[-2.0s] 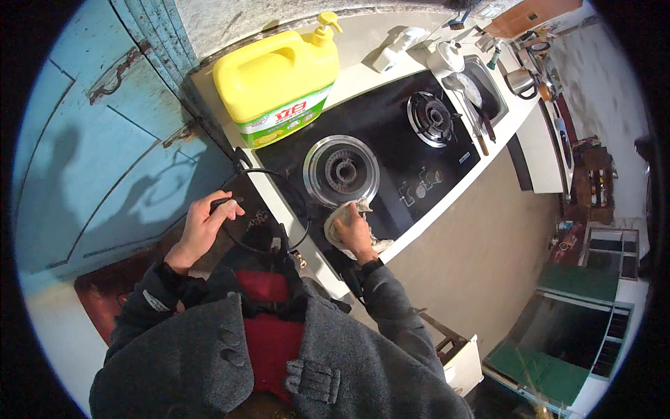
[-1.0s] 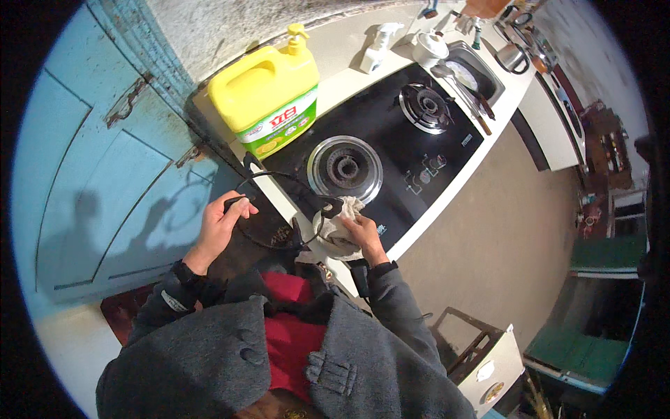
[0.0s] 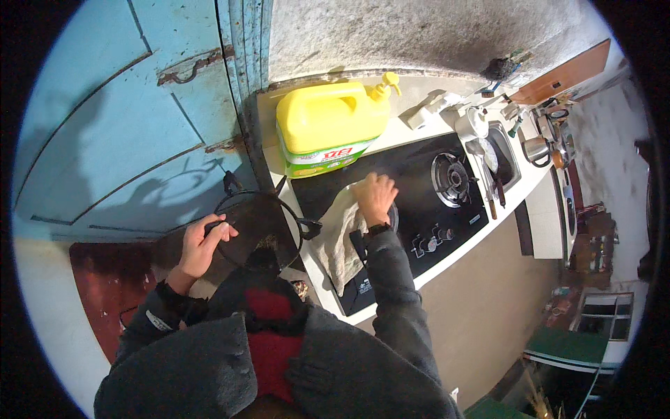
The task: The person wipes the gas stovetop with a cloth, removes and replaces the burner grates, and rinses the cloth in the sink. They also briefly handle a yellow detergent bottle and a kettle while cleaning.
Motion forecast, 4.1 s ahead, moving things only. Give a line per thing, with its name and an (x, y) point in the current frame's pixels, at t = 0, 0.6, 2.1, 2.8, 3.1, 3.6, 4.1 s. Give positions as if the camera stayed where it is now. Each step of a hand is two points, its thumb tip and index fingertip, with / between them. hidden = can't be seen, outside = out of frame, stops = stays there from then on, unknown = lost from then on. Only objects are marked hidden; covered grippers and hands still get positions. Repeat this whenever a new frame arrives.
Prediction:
beige cleaning cloth: (340, 233) (325, 231) (336, 217) (331, 219) (324, 218) (349, 237) (353, 248)
black burner grate: (259, 230) (247, 218) (262, 219) (259, 217) (258, 225) (265, 242) (273, 248)
left hand: (223, 223)/(224, 232) (206, 204)/(206, 217) (226, 209)/(226, 222) (221, 209)/(222, 221) (219, 214)/(221, 228) (225, 232)/(228, 243) (237, 238)/(238, 246)
right hand: (362, 187)/(370, 181) (350, 184)/(351, 186) (372, 182)/(372, 184) (361, 186)/(365, 185) (337, 191)/(343, 188) (324, 224)/(331, 207) (340, 251)/(341, 235)

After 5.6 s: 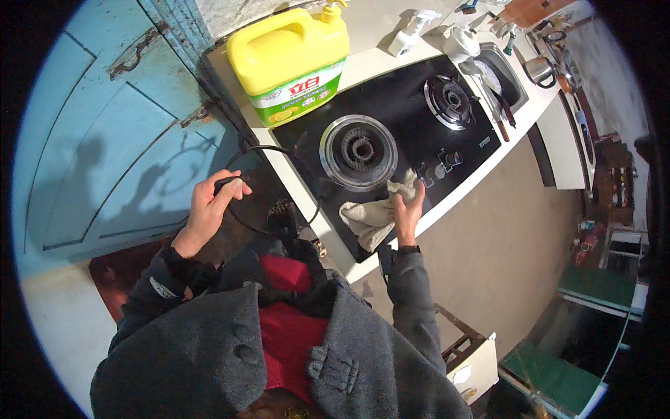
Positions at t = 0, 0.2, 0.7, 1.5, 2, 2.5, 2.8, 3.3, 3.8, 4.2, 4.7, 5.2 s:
beige cleaning cloth: (377, 212) (364, 210) (351, 214) (366, 221) (344, 216) (323, 224) (336, 223) (370, 207) (367, 190) (372, 225) (351, 220) (359, 227)
black burner grate: (272, 191) (280, 187) (279, 178) (273, 181) (269, 179) (288, 166) (335, 160) (360, 134) (359, 121) (365, 128) (366, 141) (369, 146)
left hand: (237, 179)/(237, 194) (244, 173)/(242, 189) (242, 164)/(241, 178) (229, 163)/(233, 173) (222, 162)/(224, 176) (242, 146)/(242, 162) (299, 138)/(297, 152) (333, 108)/(327, 123) (325, 97)/(324, 112) (338, 104)/(335, 116) (355, 125)/(351, 129) (357, 133)/(355, 129)
right hand: (394, 193)/(414, 180) (376, 184)/(393, 167) (353, 188)/(372, 182) (390, 201)/(391, 193) (347, 195)/(361, 182) (322, 200)/(321, 178) (317, 195)/(312, 180) (398, 187)/(408, 173) (384, 151)/(389, 142) (350, 201)/(355, 184) (372, 188)/(382, 176) (325, 187)/(333, 169)

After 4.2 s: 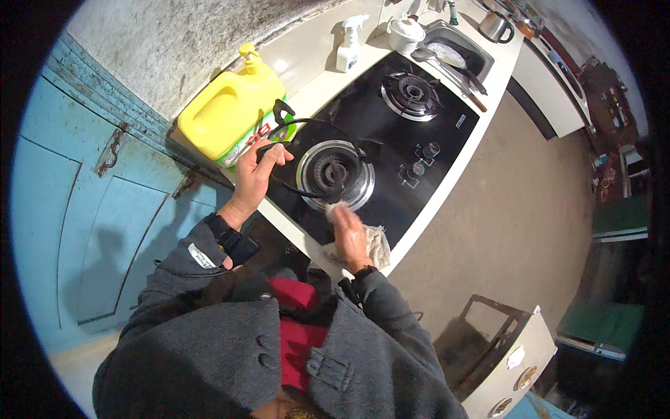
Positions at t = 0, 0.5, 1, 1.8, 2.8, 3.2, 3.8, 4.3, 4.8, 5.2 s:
beige cleaning cloth: (366, 241) (346, 241) (355, 246) (339, 238) (367, 232) (355, 262) (354, 247) (294, 229) (269, 209) (275, 211)
black burner grate: (313, 157) (325, 166) (334, 169) (327, 167) (337, 174) stops
left hand: (278, 146)/(282, 156) (307, 156)/(307, 161) (316, 162)/(314, 159) (306, 158)/(306, 162) (324, 176)/(322, 174) (322, 182)/(318, 180) (311, 192)/(304, 182) (260, 233)/(256, 223) (253, 211)/(255, 208) (260, 212)/(261, 202)
right hand: (339, 224)/(338, 208) (357, 206)/(363, 192) (314, 218)/(315, 200) (310, 214)/(312, 195) (382, 204)/(386, 185) (362, 248)/(351, 231) (344, 266)/(341, 236) (288, 234)/(274, 222) (268, 214)/(260, 196) (269, 218)/(267, 200)

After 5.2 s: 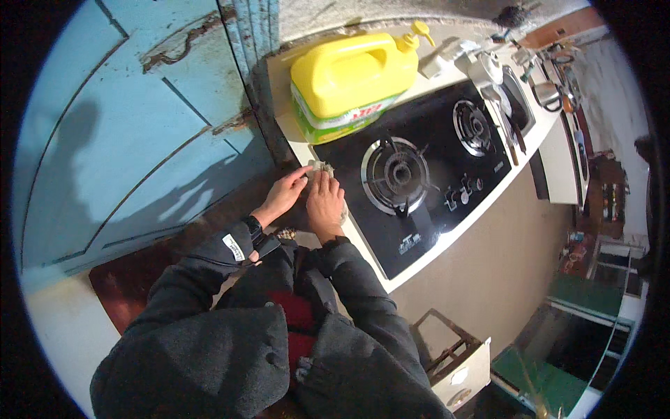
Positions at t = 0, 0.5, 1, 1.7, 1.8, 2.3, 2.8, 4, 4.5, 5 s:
beige cleaning cloth: (325, 186) (376, 278) (434, 314) (377, 258) (378, 258) (396, 279) (466, 254) (504, 216) (404, 110) (395, 117)
left hand: (308, 182)/(309, 171) (364, 279)/(378, 268) (417, 323)/(424, 300) (353, 262)/(353, 245) (350, 267)/(356, 249) (376, 293)/(380, 277) (416, 298)/(419, 279) (448, 232)/(449, 221) (395, 177)/(395, 166) (402, 142)/(402, 130)
right hand: (315, 191)/(320, 172) (370, 288)/(379, 271) (440, 313)/(445, 300) (366, 270)/(358, 255) (359, 270)/(354, 252) (382, 294)/(376, 279) (461, 253)/(465, 241) (510, 209)/(507, 196) (417, 115)/(414, 93) (407, 128)/(392, 113)

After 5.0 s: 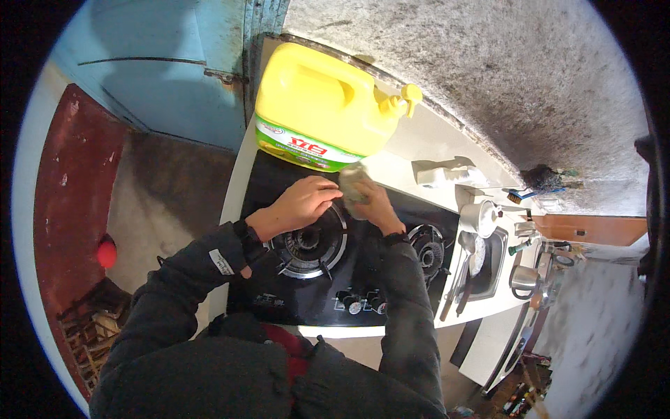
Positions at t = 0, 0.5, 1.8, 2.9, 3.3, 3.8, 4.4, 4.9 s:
beige cleaning cloth: (355, 189) (374, 223) (311, 287) (403, 310) (387, 275) (390, 226) (367, 227) (373, 261)
left hand: (327, 205)/(337, 195) (310, 93)/(323, 73) (288, 309)/(305, 296) (371, 347)/(387, 341) (356, 312)/(372, 303) (348, 279)/(366, 265) (346, 277)/(365, 267) (332, 279)/(350, 268)
right hand: (357, 206)/(355, 183) (367, 238)/(377, 215) (300, 313)/(301, 295) (398, 316)/(410, 308) (382, 292)/(385, 274) (382, 225)/(400, 221) (370, 247)/(359, 231) (370, 271)/(372, 250)

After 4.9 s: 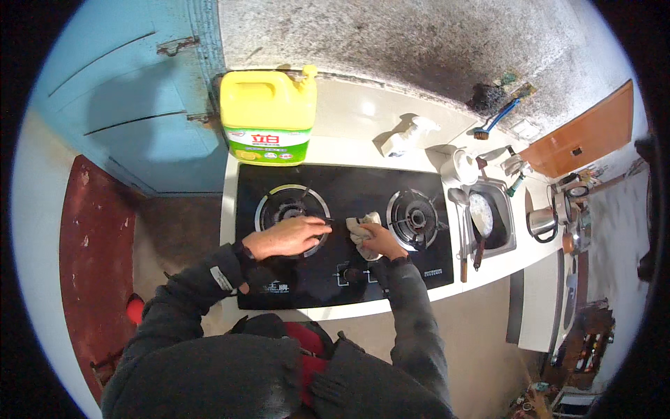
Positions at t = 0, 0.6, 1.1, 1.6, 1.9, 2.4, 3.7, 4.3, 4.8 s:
beige cleaning cloth: (364, 234) (359, 228) (359, 222) (358, 229) (357, 204) (342, 185) (306, 177) (341, 158) (274, 156)
yellow detergent bottle: (268, 116) (268, 116) (268, 116) (273, 115) (272, 115) (233, 115) (193, 125) (194, 133) (193, 125)
left hand: (316, 243)/(330, 230) (239, 196)/(250, 171) (212, 106)/(223, 84) (253, 92)/(267, 73) (263, 94)/(262, 95) (215, 100)/(219, 101) (172, 111)/(177, 112) (166, 124)/(173, 120) (171, 112)/(179, 111)
right hand: (364, 243)/(361, 225) (352, 233)/(360, 221) (352, 219)/(364, 220) (354, 234)/(366, 227) (349, 208)/(359, 201) (326, 184)/(332, 181) (295, 163)/(304, 169) (337, 146)/(346, 151) (266, 154)/(273, 151)

